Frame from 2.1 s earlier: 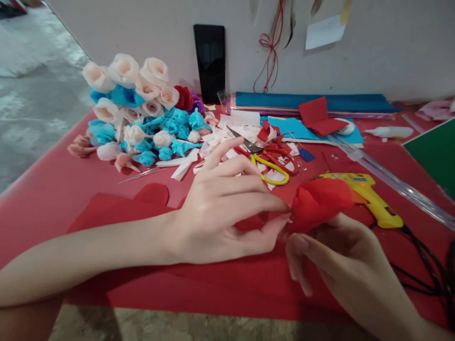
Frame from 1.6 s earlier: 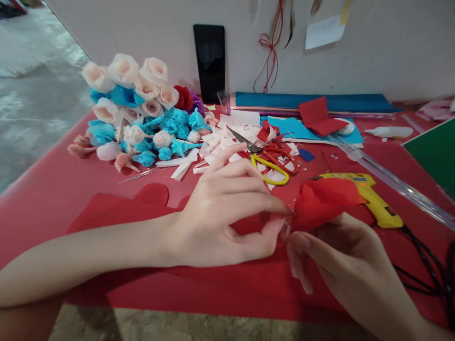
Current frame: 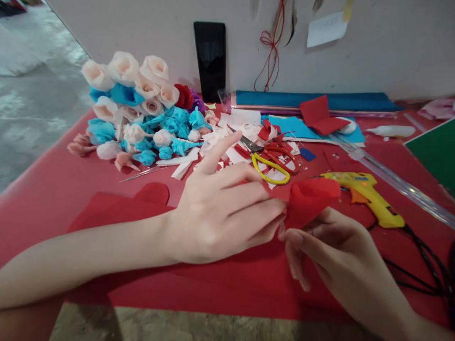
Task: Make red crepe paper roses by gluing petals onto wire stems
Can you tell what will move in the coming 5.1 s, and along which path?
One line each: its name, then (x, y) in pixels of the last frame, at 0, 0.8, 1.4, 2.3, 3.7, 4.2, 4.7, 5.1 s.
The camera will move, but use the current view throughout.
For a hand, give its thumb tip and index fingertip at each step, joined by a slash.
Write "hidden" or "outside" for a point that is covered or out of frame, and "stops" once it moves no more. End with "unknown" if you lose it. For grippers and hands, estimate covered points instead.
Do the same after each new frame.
red crepe paper rose on wire stem: (309, 201) (293, 202) (306, 192) (319, 184) (286, 199) (283, 201) (286, 203) (292, 202)
left hand: (279, 213)/(278, 210) (271, 216)/(266, 223) (274, 202)/(278, 205) (282, 209)/(291, 217) unknown
right hand: (283, 238)/(291, 233) (277, 239)/(289, 238) (294, 222)/(294, 241) (309, 216)/(301, 225) (283, 213)/(267, 205) (284, 214)/(268, 205) (286, 215)/(270, 206) (293, 215)/(275, 207)

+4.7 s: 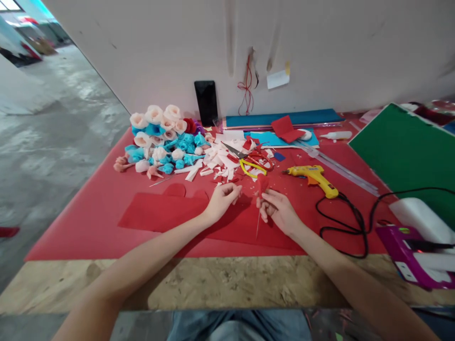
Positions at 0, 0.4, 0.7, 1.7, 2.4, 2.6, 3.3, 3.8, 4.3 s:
red crepe paper rose on wire stem: (261, 187) (264, 185) (293, 160) (257, 152) (260, 184) (260, 181) (253, 172) (234, 190) (237, 222)
left hand: (243, 188)/(245, 183) (241, 186)/(246, 188) (243, 198)/(257, 191) (256, 167)/(260, 159) (251, 179)/(261, 170) (250, 181)/(257, 171) (244, 172)/(243, 155) (202, 191)/(207, 191) (198, 191)/(200, 198)
right hand: (261, 193)/(253, 191) (264, 192)/(255, 191) (280, 176)/(273, 177) (256, 169)/(252, 175) (256, 180)/(241, 171) (254, 180)/(242, 173) (250, 174)/(245, 173) (248, 191)/(241, 191) (250, 223)/(245, 223)

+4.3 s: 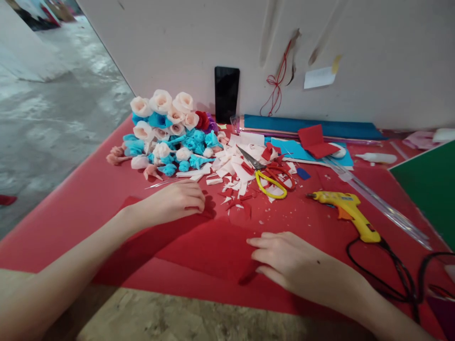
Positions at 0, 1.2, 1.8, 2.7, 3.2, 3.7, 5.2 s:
red crepe paper rose on wire stem: (247, 260) (241, 262) (326, 227) (277, 214) (274, 211) (277, 203) (280, 209)
red crepe paper petal: (205, 206) (203, 206) (266, 203) (270, 226) (268, 224) (275, 213) hidden
left hand: (202, 209)/(203, 216) (202, 196)/(197, 201) (277, 210)/(293, 180) (269, 221)/(309, 214) (293, 240)/(294, 225) (271, 207)/(295, 211) (267, 212)/(290, 228)
right hand: (263, 267)/(257, 264) (258, 262)/(250, 255) (297, 232)/(288, 227) (281, 230)/(286, 243) (281, 232)/(276, 243) (285, 226)/(288, 247) (282, 227)/(269, 233)

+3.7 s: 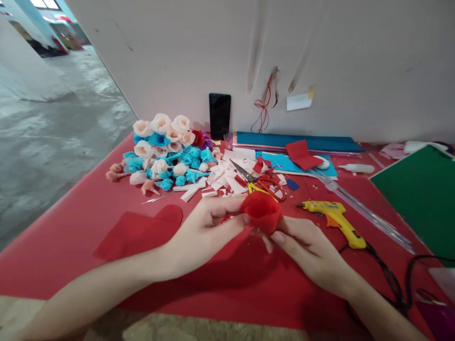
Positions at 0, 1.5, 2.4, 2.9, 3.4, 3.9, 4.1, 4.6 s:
red crepe paper rose on wire stem: (262, 212) (264, 218) (261, 215) (264, 206) (271, 205) (268, 205) (268, 204) (260, 212)
red crepe paper petal: (262, 222) hidden hidden (262, 210) (269, 210) (267, 208) (268, 208) (261, 216)
left hand: (255, 216)/(275, 218) (252, 220)/(271, 234) (261, 229)/(274, 224) (266, 223)/(279, 201) (257, 219)/(280, 230) (265, 232)/(277, 228) (266, 230)/(276, 225) (268, 236)/(274, 227)
right hand: (270, 233)/(274, 253) (267, 234)/(257, 240) (263, 230)/(264, 239) (268, 227)/(270, 246) (276, 227)/(275, 253) (272, 229)/(270, 257) (273, 229)/(269, 256) (269, 231)/(268, 247)

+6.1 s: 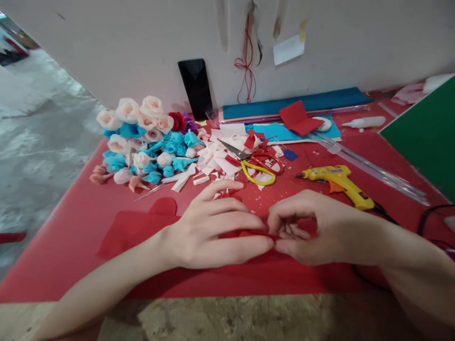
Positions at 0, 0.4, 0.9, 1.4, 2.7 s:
red crepe paper rose on wire stem: (255, 234) (253, 231) (247, 228) (248, 225) (239, 197)
yellow hot glue gun: (341, 180) (341, 180) (341, 180) (341, 180) (357, 158)
left hand: (263, 241)/(263, 243) (260, 235)/(257, 240) (262, 232)/(253, 236) (257, 230)/(258, 234) (242, 196)/(243, 194)
right hand: (274, 246)/(278, 248) (271, 241)/(272, 242) (271, 233)/(268, 238) (267, 227)/(266, 235) (355, 176)/(362, 164)

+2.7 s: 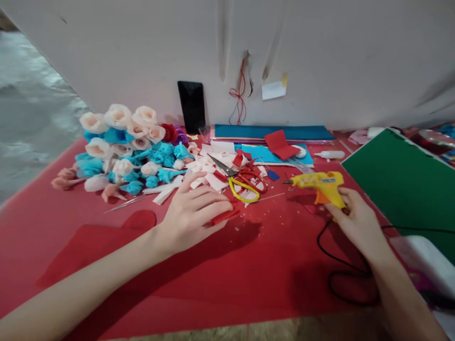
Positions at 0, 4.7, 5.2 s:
red crepe paper rose on wire stem: (226, 214) (236, 235) (236, 236)
left hand: (228, 212)/(230, 210) (232, 228)/(236, 233) (232, 223)/(237, 228)

